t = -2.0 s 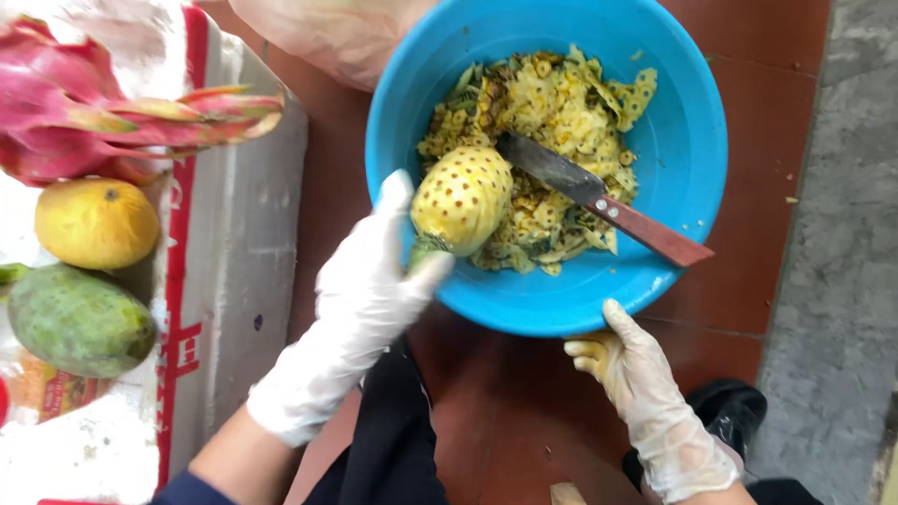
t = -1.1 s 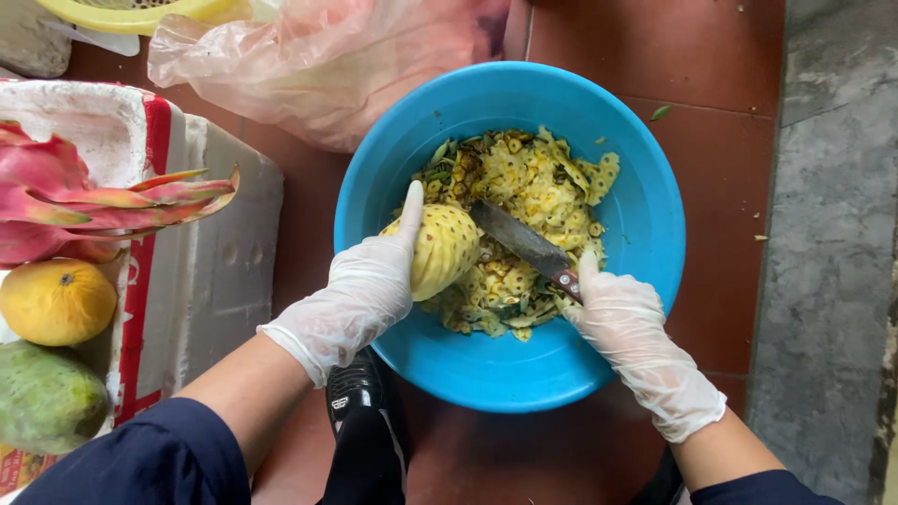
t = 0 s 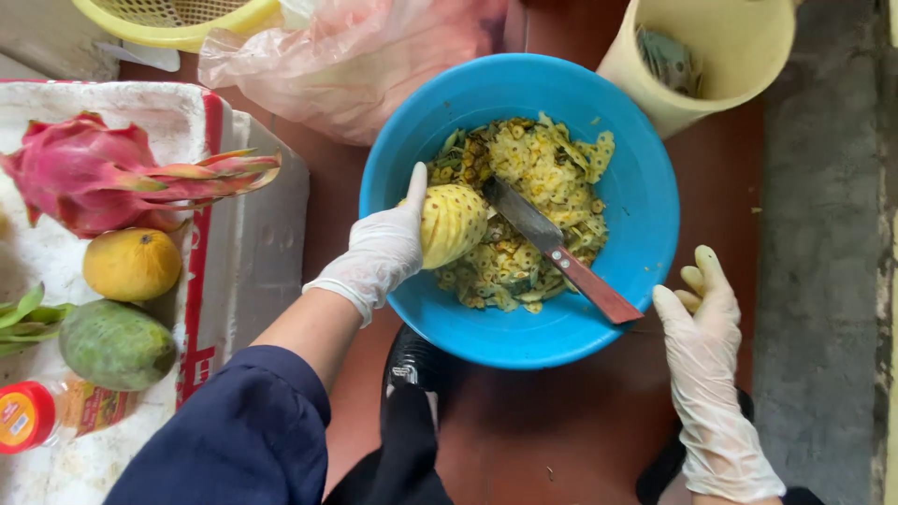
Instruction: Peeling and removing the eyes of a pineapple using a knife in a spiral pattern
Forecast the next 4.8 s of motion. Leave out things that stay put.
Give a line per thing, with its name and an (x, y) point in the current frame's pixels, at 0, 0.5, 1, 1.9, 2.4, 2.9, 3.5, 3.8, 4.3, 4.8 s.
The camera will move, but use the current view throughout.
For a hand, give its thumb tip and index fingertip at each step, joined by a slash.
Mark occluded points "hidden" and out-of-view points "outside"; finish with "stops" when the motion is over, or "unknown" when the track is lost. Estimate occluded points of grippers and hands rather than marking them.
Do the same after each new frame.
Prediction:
peeled pineapple: (448, 224) (440, 244) (457, 227) (452, 232) (448, 228) (485, 241) (480, 248) (470, 246) (437, 244) (427, 238)
wooden-handled knife: (554, 248) (554, 248) (554, 248) (554, 248) (553, 259) (580, 291) (547, 310) (504, 342) (572, 303) (517, 331)
left hand: (410, 258)/(422, 163) (408, 257)/(410, 192) (427, 245)/(440, 171) (414, 264)/(423, 173) (419, 274)/(389, 181) (467, 296)/(462, 250) (460, 305)/(464, 310) (446, 309)/(453, 319) (417, 313)/(423, 326) (412, 309)/(416, 325)
right hand: (661, 292)/(704, 252) (561, 288)/(553, 262) (506, 338)/(500, 300) (484, 384)/(492, 353) (568, 303)/(568, 248) (568, 338)/(555, 320) (559, 331)/(516, 356) (518, 369)/(492, 395) (594, 308)/(535, 347) (537, 331)/(487, 386)

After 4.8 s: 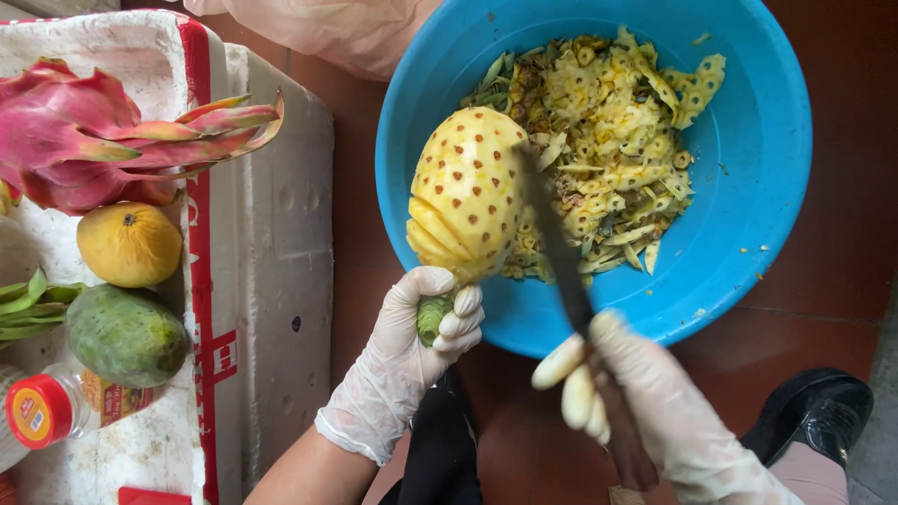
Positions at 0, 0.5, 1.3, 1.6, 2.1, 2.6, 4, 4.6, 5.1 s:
peeled pineapple: (467, 194) (477, 201) (491, 202) (501, 202) (508, 187) (517, 189) (533, 179) (537, 176) (550, 187)
wooden-handled knife: (578, 309) (536, 303) (512, 307) (519, 309) (530, 288) (573, 313) (564, 311) (565, 308) (561, 278)
left hand: (449, 281)/(454, 300) (453, 270)/(460, 294) (457, 267)/(539, 268) (462, 272)/(474, 320) (483, 264)/(501, 313) (474, 264)/(478, 323) (492, 276)/(485, 325) (492, 282)/(480, 329) (516, 300)/(546, 282)
right hand: (604, 310)/(538, 371) (547, 340)/(523, 363) (522, 353)/(536, 375) (528, 354)/(537, 373) (537, 326)/(524, 346) (609, 321)/(534, 391) (582, 351)/(566, 374) (579, 350)/(566, 374) (571, 312)/(557, 346)

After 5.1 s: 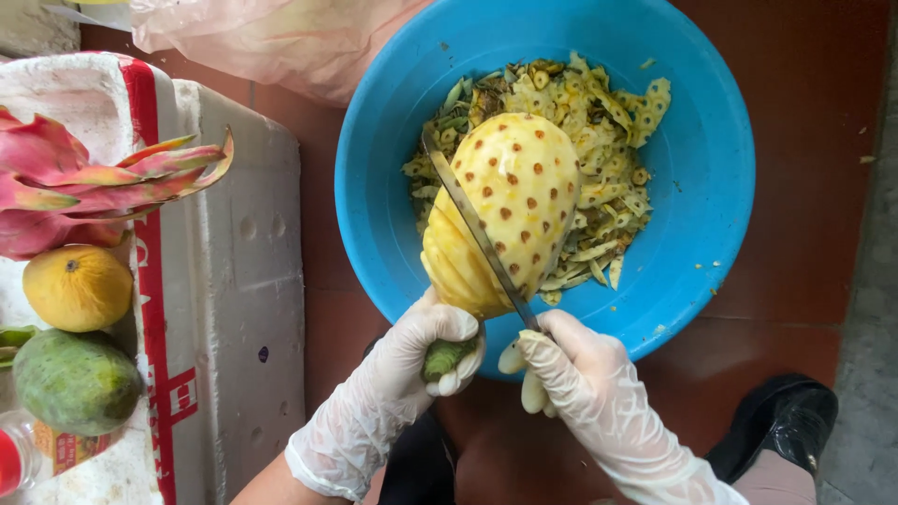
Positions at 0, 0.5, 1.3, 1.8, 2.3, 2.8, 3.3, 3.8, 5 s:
peeled pineapple: (501, 212) (469, 220) (474, 222) (494, 239) (495, 252) (585, 309) (559, 290) (486, 231) (500, 232)
wooden-handled knife: (516, 300) (554, 328) (532, 335) (518, 310) (641, 295) (662, 201) (666, 209) (548, 352) (529, 300)
left hand: (470, 327)/(503, 304) (432, 313)/(423, 352) (427, 321)/(413, 366) (447, 346)/(485, 335) (460, 342)/(487, 325) (504, 425)/(529, 303) (511, 392)/(490, 285) (470, 349)/(452, 265) (469, 349)/(442, 238)
right hand: (525, 336)/(516, 367) (593, 334)/(530, 419) (568, 341)/(514, 425) (537, 320)/(500, 400) (669, 310)/(586, 353) (661, 264)/(610, 268) (687, 267)/(631, 271) (558, 402)/(551, 380) (530, 334)/(521, 341)

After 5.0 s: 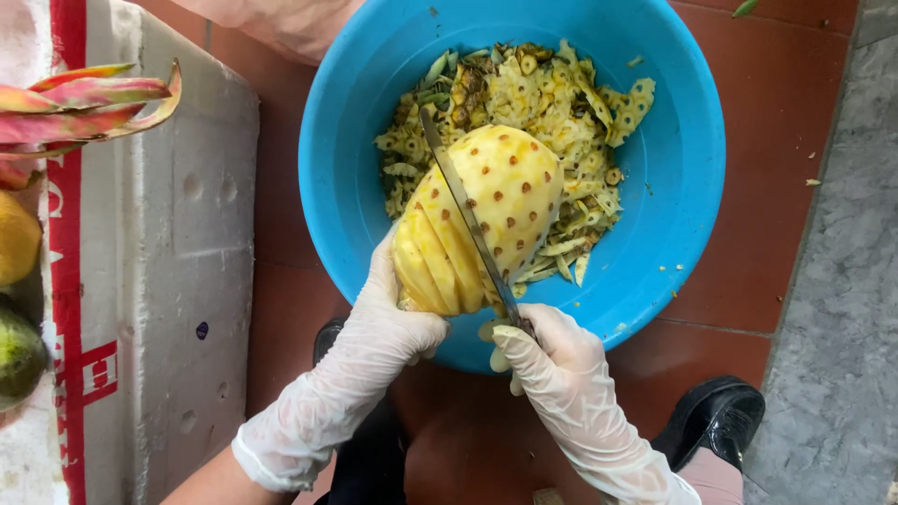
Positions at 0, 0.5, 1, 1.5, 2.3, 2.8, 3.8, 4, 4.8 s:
peeled pineapple: (478, 219) (468, 219) (471, 211) (481, 200) (514, 199) (502, 138) (502, 106) (494, 101) (506, 117)
wooden-handled knife: (502, 292) (535, 320) (535, 312) (544, 306) (550, 263) (579, 237) (542, 187) (534, 187) (574, 188)
left hand: (438, 338)/(416, 220) (436, 326)/(435, 259) (435, 321)/(437, 252) (443, 312)/(445, 236) (455, 307)/(454, 206) (451, 248)/(405, 108) (450, 206)/(398, 71) (440, 196)/(383, 67) (449, 215)/(413, 80)
right hand: (503, 326)/(490, 333) (566, 327)/(514, 372) (564, 324)/(491, 384) (572, 317)/(502, 378) (574, 263)/(504, 343) (588, 287)/(563, 316) (543, 226)/(537, 260) (530, 219)/(524, 256) (559, 217)/(538, 252)

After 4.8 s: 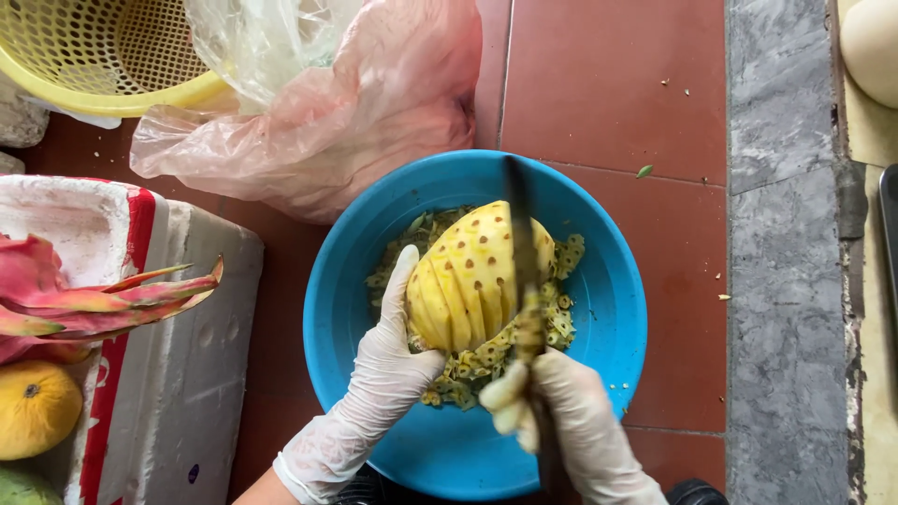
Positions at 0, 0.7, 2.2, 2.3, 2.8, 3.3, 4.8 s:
wooden-handled knife: (533, 330) (529, 348) (520, 346) (512, 352) (507, 341) (509, 332) (528, 351)
left hand: (436, 355)/(405, 249) (432, 348)/(397, 246) (435, 334)/(409, 235) (435, 331)/(405, 235) (441, 338)/(407, 240) (424, 352)/(416, 252) (427, 357)/(416, 251)
right hand: (524, 353)/(509, 383) (547, 344)/(492, 407) (524, 381)/(514, 402) (511, 385)/(511, 400) (506, 372)/(509, 398) (507, 352)/(489, 393) (542, 352)/(493, 417)

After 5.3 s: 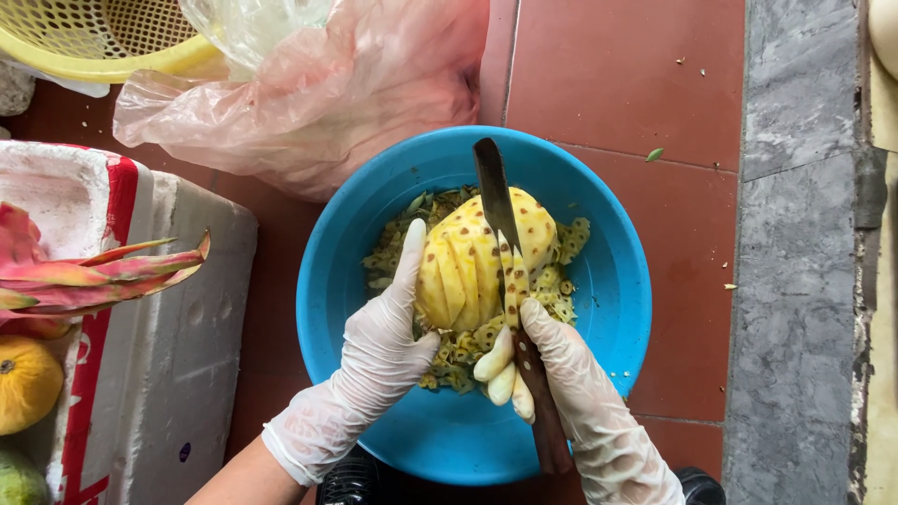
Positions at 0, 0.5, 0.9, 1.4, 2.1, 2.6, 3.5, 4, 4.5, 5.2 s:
peeled pineapple: (483, 260) (470, 276) (463, 267) (468, 268) (483, 262) (484, 261) (490, 265) (489, 254) (471, 242) (472, 243)
wooden-handled knife: (521, 311) (590, 316) (523, 338) (518, 334) (521, 307) (569, 336) (560, 329) (573, 291) (520, 335) (520, 331)
left hand: (419, 336)/(413, 230) (418, 347)/(405, 246) (428, 344)/(392, 247) (435, 352)/(396, 252) (446, 339)/(407, 240) (455, 339)/(424, 240) (436, 345)/(419, 235) (425, 339)/(419, 230) (439, 334)/(422, 255) (443, 337)/(420, 255)
right hand: (529, 296)/(480, 370) (596, 322)/(548, 368) (522, 370)/(517, 393) (516, 361)/(510, 388) (510, 341)/(516, 342) (588, 340)/(537, 398) (575, 327)/(522, 389) (586, 291)/(532, 351) (520, 369)/(517, 376) (520, 366)/(518, 390)

